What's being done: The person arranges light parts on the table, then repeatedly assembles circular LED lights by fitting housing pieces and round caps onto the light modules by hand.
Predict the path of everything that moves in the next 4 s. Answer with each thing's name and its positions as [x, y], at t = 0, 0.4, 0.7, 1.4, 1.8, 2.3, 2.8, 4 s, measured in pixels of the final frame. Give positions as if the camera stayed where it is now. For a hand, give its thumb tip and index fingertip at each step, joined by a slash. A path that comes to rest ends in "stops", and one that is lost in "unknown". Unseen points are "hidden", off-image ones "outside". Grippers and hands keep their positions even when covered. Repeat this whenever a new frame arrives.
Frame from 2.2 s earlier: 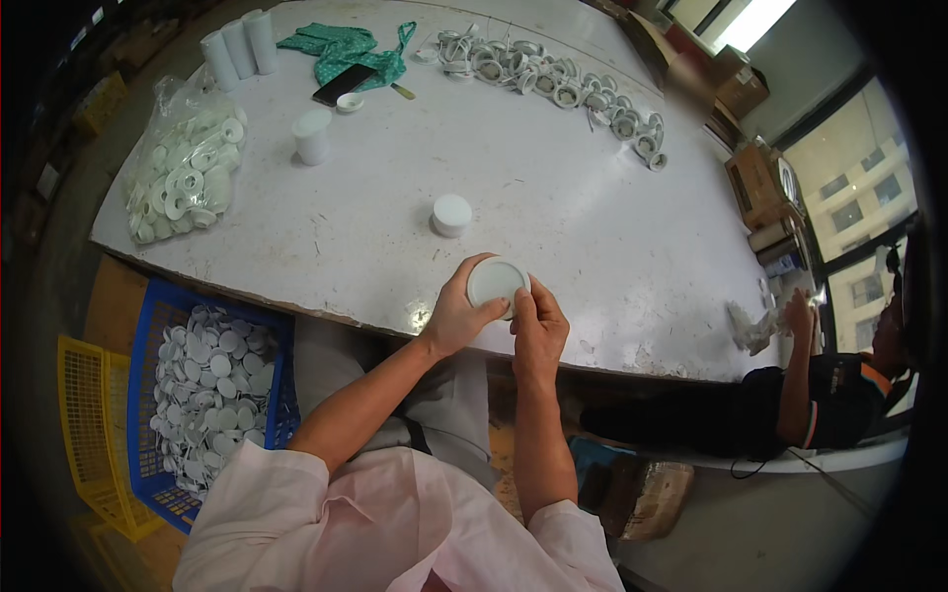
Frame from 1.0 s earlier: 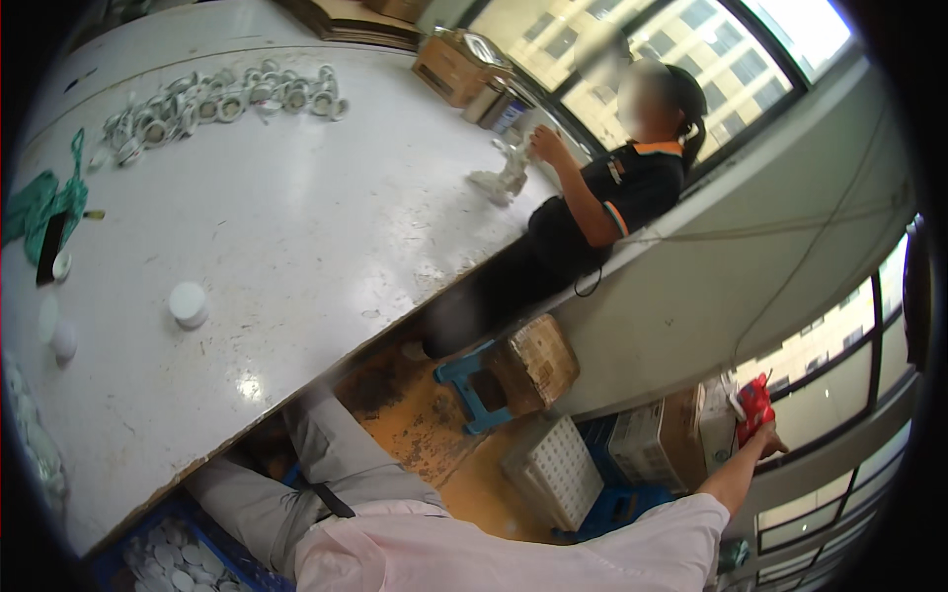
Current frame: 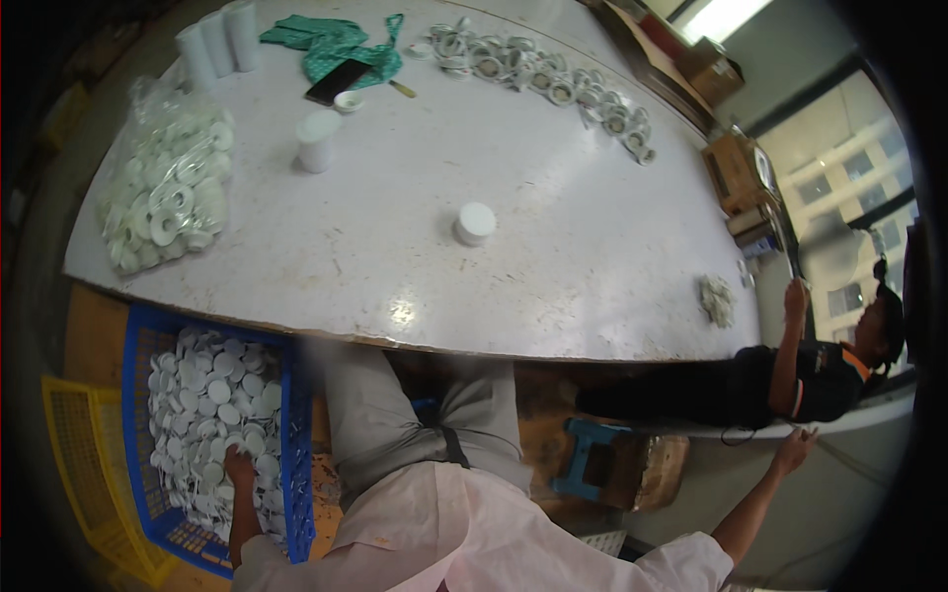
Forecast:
pile of wired LED modules: [545, 78] [545, 78] [545, 78] [545, 78] [545, 78] [493, 103] [552, 166] [608, 213]
left hand: [245, 455]/[237, 446] [307, 434]/[303, 423] [365, 336]/[370, 322] [421, 35]/[417, 46] [456, 15]/[444, 22] [485, 34]/[472, 32] [551, 110]/[540, 96] [634, 141]/[628, 131]
right hand: [801, 431]/[817, 431] [677, 349]/[685, 324] [625, 289]/[632, 263] [634, 170]/[633, 147] [595, 63]/[595, 56] [519, 51]/[516, 51] [582, 130]/[574, 114] [640, 154]/[635, 140]

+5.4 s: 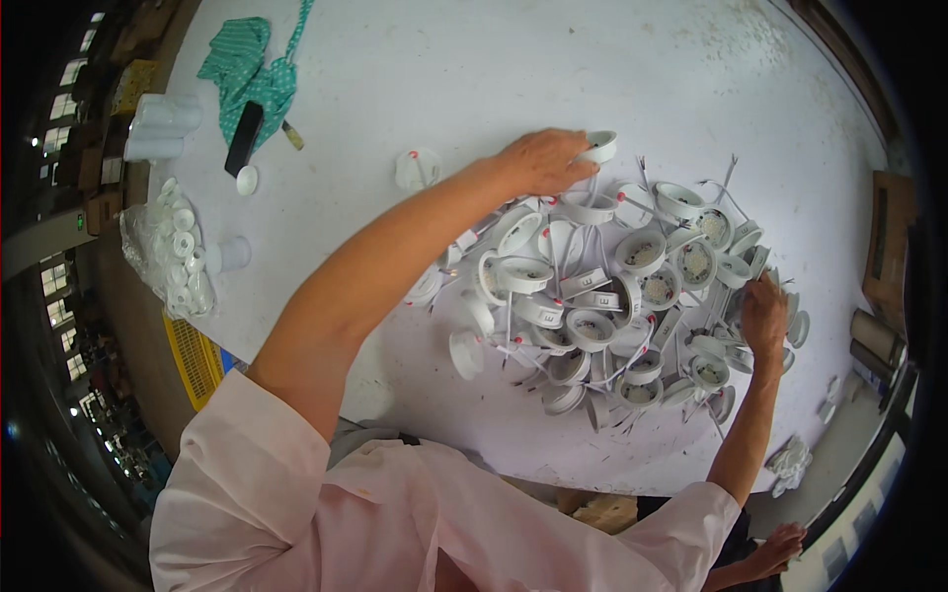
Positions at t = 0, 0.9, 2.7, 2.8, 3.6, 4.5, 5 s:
pile of wired LED modules: [615, 296] [599, 285] stops
stack of white reflector rings: [247, 181] [247, 181] [261, 166] [264, 160] [352, 349] [341, 359] [341, 365]
left hand: [598, 172]/[585, 154] [308, 360]/[305, 348] [253, 315]/[246, 308] [252, 315]/[246, 309] [251, 294]/[250, 291] [247, 305]/[243, 300] [148, 273]/[145, 264]
right hand: [752, 299]/[744, 287] [412, 393]/[405, 363] [288, 170]/[272, 149] [285, 165]/[276, 146] [372, 351]/[370, 335] [360, 341]/[367, 321] [398, 385]/[406, 381]

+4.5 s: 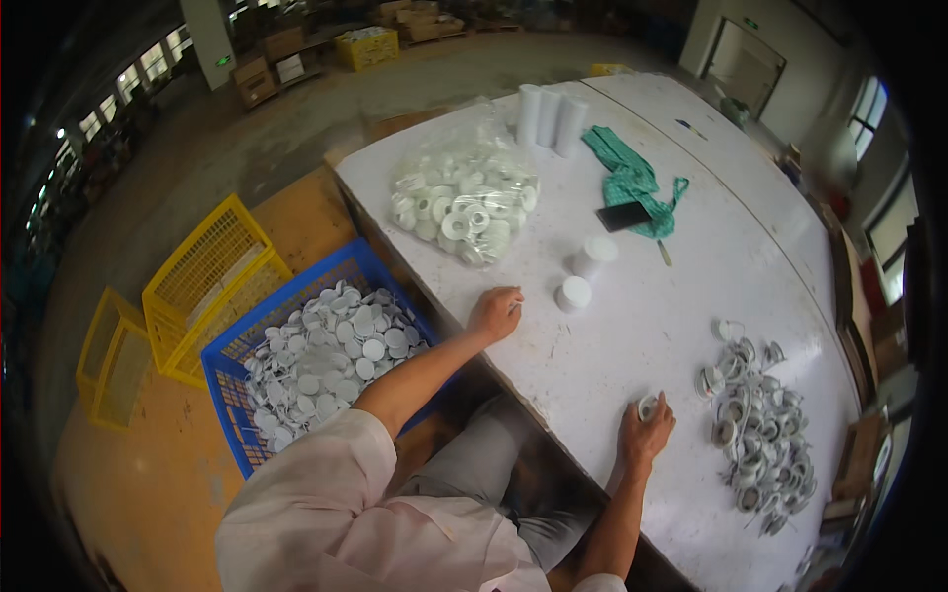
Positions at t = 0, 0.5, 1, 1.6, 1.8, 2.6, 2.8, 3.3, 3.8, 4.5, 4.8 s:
stack of white reflector rings: [649, 408] [651, 412] [651, 412] [651, 412] [651, 412] [651, 412] [651, 412] [640, 401] [640, 401] [631, 397] [640, 394]
clear bag of white rings: [465, 192] [478, 198] [474, 194] [477, 201] [493, 209] [466, 199] [473, 192] stops
small bunch of white reflector rings: hidden hidden hidden hidden hidden hidden [424, 127] [579, 316] [646, 398] [635, 395] [644, 393]
left hand: [517, 305]/[520, 298] [450, 160]/[447, 152] [465, 201]/[460, 196] [450, 162]/[447, 159] [450, 166]/[444, 161] [423, 136]/[418, 136] [424, 124]/[419, 126] [555, 323]/[561, 310] [621, 402]/[631, 392] [616, 408]/[629, 363] [621, 404]/[634, 362]
right hand: [635, 412]/[665, 396] [635, 464]/[668, 453] [624, 468]/[638, 457] [624, 470]/[636, 463] [624, 478]/[639, 468] [619, 468]/[631, 458] [623, 461]/[648, 452] [621, 414]/[661, 401] [619, 457]/[649, 447] [628, 479]/[642, 471] [602, 506]/[617, 499]

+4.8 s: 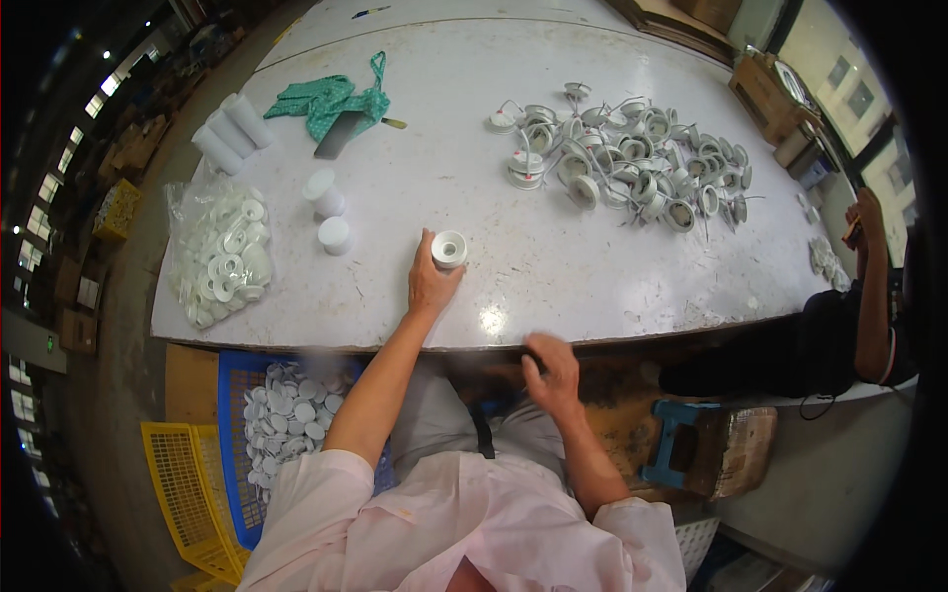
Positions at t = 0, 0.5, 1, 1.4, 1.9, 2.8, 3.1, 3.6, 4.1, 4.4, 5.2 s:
round LED module with wire: hidden hidden [645, 213] [645, 221] [659, 262] [514, 358] [497, 374] [454, 359] [419, 351] [422, 349] [428, 355]
left hand: [459, 268]/[427, 231] [457, 272]/[423, 236] [454, 272]/[422, 240] [449, 274]/[416, 245] [450, 291]/[428, 263] [509, 388]/[504, 352] [495, 398]/[499, 384] [459, 379]/[463, 359] [419, 369]/[424, 350] [422, 366]/[427, 348] [427, 370]/[432, 355]
right hand: [523, 359]/[527, 342] [542, 331]/[547, 311] [637, 226]/[650, 226] [634, 227]/[639, 234] [647, 271]/[652, 266] [533, 366]/[536, 340] [521, 374]/[523, 358] [485, 324]/[490, 299] [446, 267]/[465, 230] [448, 259]/[465, 226] [443, 260]/[462, 232]

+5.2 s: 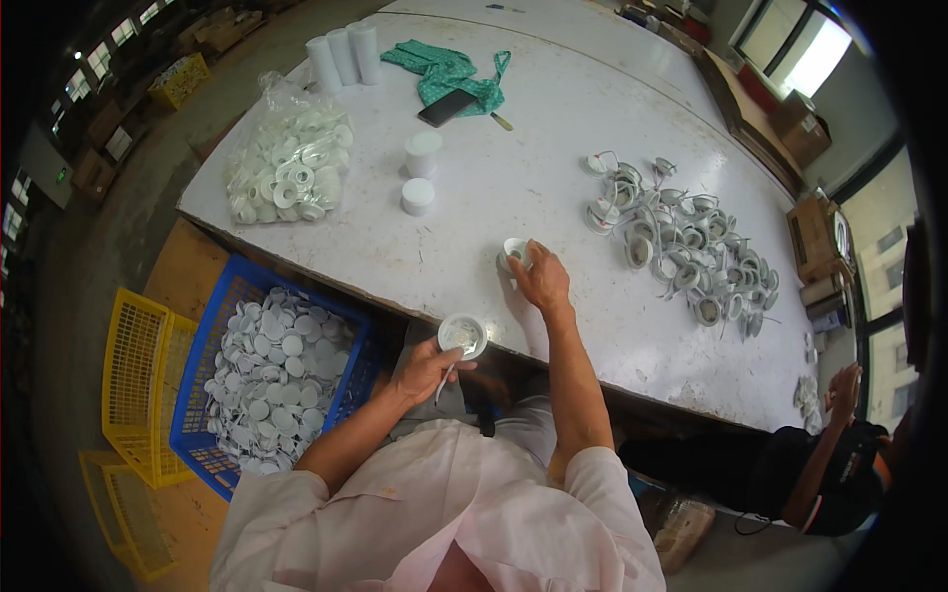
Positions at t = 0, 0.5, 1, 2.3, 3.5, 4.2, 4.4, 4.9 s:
round LED module with wire: [462, 337] [463, 339] [470, 322] [471, 341] [489, 352] stops
white reflector ring: [518, 250] [524, 247] [530, 286] [497, 339] [489, 350] stops
left hand: [458, 351]/[464, 339] [458, 352]/[465, 342] [467, 341]/[471, 327] [479, 346]/[477, 334] [481, 358]/[488, 346] [476, 363]/[484, 351] [478, 367]/[487, 351] [482, 367]/[490, 357]
right hand: [510, 260]/[533, 244] [518, 259]/[540, 239] [523, 303]/[542, 276] [502, 363]/[505, 335] [501, 351]/[503, 337] [496, 351]/[499, 343] [500, 349]/[504, 338] [489, 378]/[513, 330]

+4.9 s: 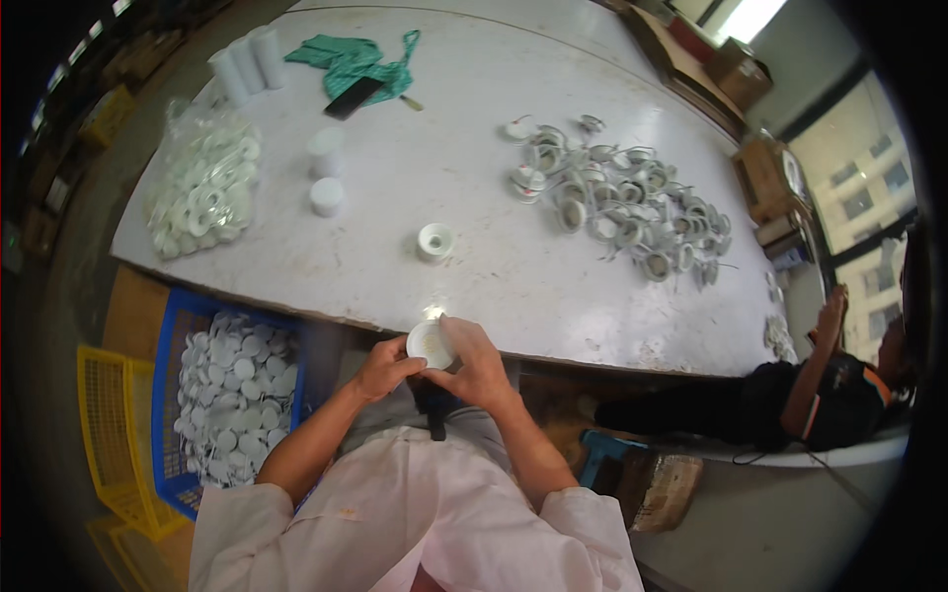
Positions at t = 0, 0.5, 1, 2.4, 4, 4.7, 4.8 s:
round LED module with wire: [431, 345] [466, 330] [464, 333] [543, 302] [554, 271] stops
white reflector ring: [431, 345] [467, 330] [464, 333] [540, 301] [554, 270] stops
round LED module with wire: [572, 215] [572, 215] [572, 215] [572, 215] [585, 224] [650, 260] [627, 269]
left hand: [425, 358]/[432, 346] [456, 347]/[460, 339] [455, 350]/[457, 347] [469, 325]/[467, 324] [437, 336]/[440, 331] [525, 362]/[535, 321] [545, 350]/[557, 298]
right hand: [432, 369]/[449, 316] [479, 329]/[482, 313] [479, 330]/[482, 318] [522, 319]/[562, 288] [589, 236]/[591, 238] [649, 271]/[644, 264] [624, 281]/[621, 266]

